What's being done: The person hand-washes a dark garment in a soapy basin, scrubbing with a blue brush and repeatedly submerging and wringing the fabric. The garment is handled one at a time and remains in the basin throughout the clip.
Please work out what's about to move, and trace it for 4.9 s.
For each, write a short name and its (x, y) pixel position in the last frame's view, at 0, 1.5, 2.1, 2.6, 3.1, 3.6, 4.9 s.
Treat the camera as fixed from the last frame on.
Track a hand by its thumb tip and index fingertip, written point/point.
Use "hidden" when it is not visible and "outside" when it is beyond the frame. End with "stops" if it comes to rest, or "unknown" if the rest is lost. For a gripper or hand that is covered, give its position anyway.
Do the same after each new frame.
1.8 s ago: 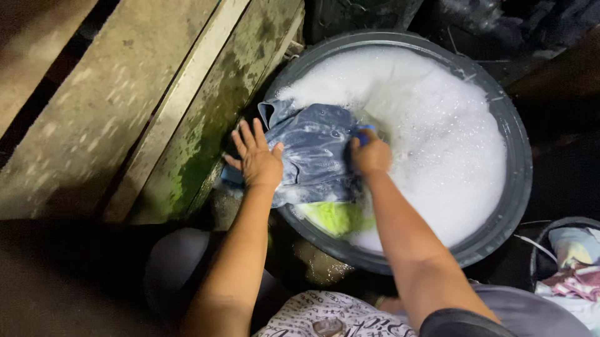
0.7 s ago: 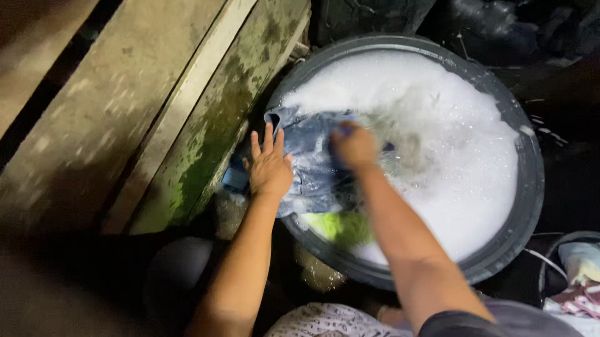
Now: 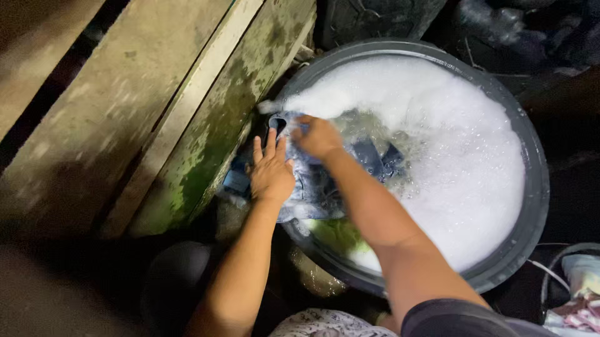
blue denim shorts: (314, 178) (324, 162) (315, 170) (316, 181) (323, 162) (312, 152) (508, 185)
blue scrub brush: (304, 128) (306, 182) (328, 148) (322, 140) (384, 160) (369, 152) hidden
left hand: (293, 163)/(284, 138) (290, 161)/(281, 136) (290, 161)/(282, 136) (289, 160)/(284, 136) (282, 147)/(258, 150) (345, 170)/(346, 170) (409, 184)/(393, 164)
right hand: (296, 132)/(300, 123) (309, 196)/(311, 182) (322, 160)/(323, 149) (314, 155)/(317, 142) (371, 188)/(373, 162) (348, 156)/(355, 164) outside

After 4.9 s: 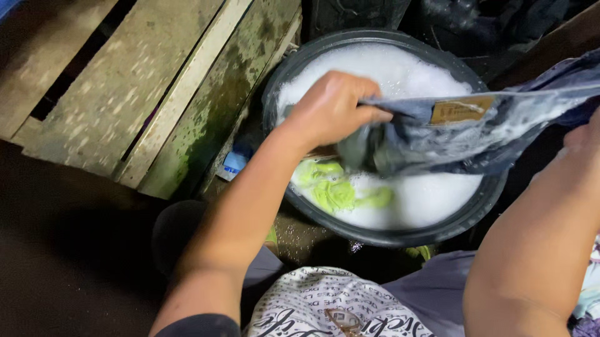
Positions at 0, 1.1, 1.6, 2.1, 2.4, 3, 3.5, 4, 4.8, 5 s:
blue denim shorts: (459, 131) (381, 151) (375, 152) (375, 153) (358, 166) (376, 156) (376, 153) (363, 168) (355, 167) (348, 170)
blue scrub brush: hidden (296, 136) (311, 137) (294, 141) (352, 124) (339, 133) (326, 130) (360, 122) (378, 144) (362, 158)
left hand: (383, 118)/(371, 108) (289, 147)/(288, 151) (286, 145)/(285, 140) (285, 146)/(285, 139) (284, 147)/(284, 137) (283, 147)/(283, 136) (284, 149)/(284, 137) (293, 150)/(291, 141) (322, 138)/(316, 141) (300, 148)/(288, 150)
right hand: outside/(587, 76) (296, 146)/(294, 135) (308, 142)/(309, 134) (297, 146)/(300, 137) (341, 126)/(345, 122) (333, 140)/(335, 134) (321, 137)/(324, 130) (353, 127)/(356, 119) (371, 143)/(375, 137) (356, 160)/(359, 154)

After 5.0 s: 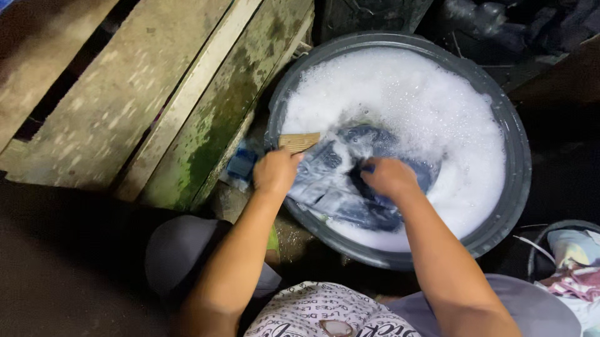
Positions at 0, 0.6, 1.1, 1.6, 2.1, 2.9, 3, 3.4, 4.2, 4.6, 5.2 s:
blue denim shorts: (352, 180) (349, 187) (348, 187) (367, 173) (368, 174) (349, 187) (350, 184) (360, 178) (360, 183) (348, 193) (354, 188)
blue scrub brush: (367, 168) (337, 132) (330, 137) (322, 141) (318, 136) (338, 133) (356, 129) (418, 141) (415, 149) (329, 144) (352, 129)
left hand: (301, 154)/(288, 155) (284, 169)/(255, 137) (286, 165)/(255, 134) (284, 164)/(253, 131) (286, 165)/(254, 131) (291, 171)/(255, 134) (286, 168)/(263, 131) (319, 153)/(312, 144) (325, 158)/(321, 151) (311, 175)/(312, 175) (311, 178)/(310, 177)
right hand: (361, 170)/(365, 162) (329, 136)/(332, 129) (325, 143)/(328, 139) (313, 155)/(318, 146) (316, 142)/(318, 133) (330, 135)/(335, 130) (351, 130)/(356, 126) (406, 156)/(406, 142) (401, 164)/(400, 150) (321, 154)/(323, 144) (338, 133)/(344, 126)

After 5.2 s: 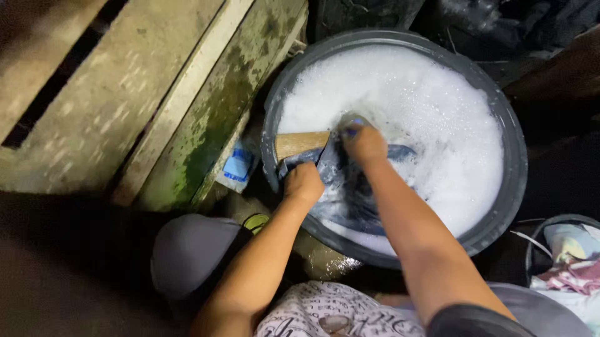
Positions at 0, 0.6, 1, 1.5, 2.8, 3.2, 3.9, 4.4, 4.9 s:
blue denim shorts: (356, 187) (369, 176) (359, 193) (355, 200) (377, 169) (371, 167) (354, 175) stops
blue scrub brush: (353, 128) (314, 138) (382, 124) (352, 141) (305, 147) (299, 151) (358, 132) (353, 130) (351, 132)
left hand: (312, 178)/(312, 177) (324, 174)/(322, 175) (328, 187)/(322, 175) (347, 183)/(341, 168) (286, 155)/(282, 156) (283, 155)/(279, 160) (282, 153)/(278, 160) (282, 153)/(279, 160) (296, 151)/(289, 147)
right hand: (339, 132)/(345, 125) (315, 149)/(326, 151) (373, 140)/(389, 149) (349, 156)/(357, 167) (305, 158)/(304, 145) (298, 163)/(296, 153) (344, 138)/(346, 132) (344, 137)/(347, 132) (341, 141)/(348, 139)

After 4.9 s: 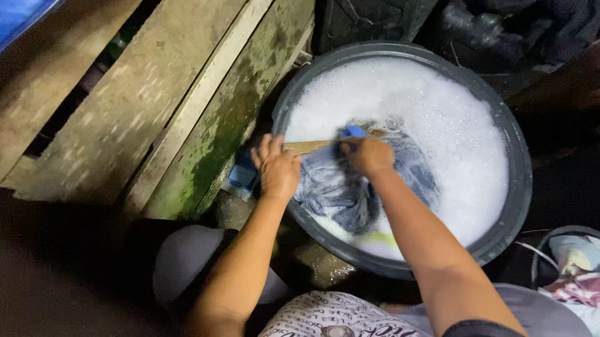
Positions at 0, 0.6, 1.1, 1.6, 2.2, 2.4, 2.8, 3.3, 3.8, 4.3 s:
blue denim shorts: (356, 183) (385, 182) (400, 187) (412, 190) (353, 185) (374, 178) stops
blue scrub brush: (353, 136) (425, 110) (444, 130) (516, 128) (353, 147) (311, 143) (330, 143) (304, 151) (316, 154) (303, 156)
left hand: (299, 154)/(292, 150) (357, 184)/(354, 168) (386, 206)/(399, 199) (354, 167)/(350, 166) (302, 156)/(276, 135) (300, 155)/(274, 142) (298, 153)/(270, 144) (298, 156)/(268, 143) stops
right hand: (344, 145)/(350, 143) (428, 130)/(427, 160) (453, 163)/(441, 173) (516, 148)/(496, 171) (342, 155)/(343, 143) (310, 151)/(310, 143) (325, 155)/(327, 146) (305, 161)/(307, 151) (311, 166)/(312, 155) (301, 168)/(302, 158)

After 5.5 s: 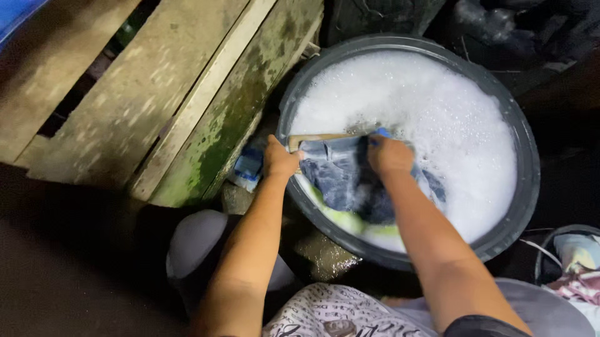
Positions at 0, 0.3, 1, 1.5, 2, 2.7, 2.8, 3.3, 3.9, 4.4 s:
blue denim shorts: (361, 178) (377, 175) (361, 176) (361, 182) (365, 171) (342, 167) (372, 166) (368, 167) (373, 163) (351, 156)
blue scrub brush: (380, 137) (330, 150) (375, 129) (379, 136) (394, 183) (363, 103) (304, 133) (317, 145) (438, 155) (436, 150)
left hand: (300, 154)/(275, 139) (299, 152)/(272, 139) (300, 153)/(274, 140) (303, 154)/(293, 121) (318, 150)/(314, 146) (286, 137)/(277, 144) (286, 137)/(278, 144) (291, 140)/(286, 142) (331, 144)/(327, 130) (381, 151)/(377, 138)
right hand: (363, 145)/(366, 137) (324, 161)/(324, 151) (365, 138)/(365, 133) (372, 148)/(372, 140) (382, 211)/(388, 206) (351, 131)/(354, 111) (299, 148)/(299, 135) (313, 158)/(312, 147) (414, 175)/(421, 174) (417, 166)/(420, 167)

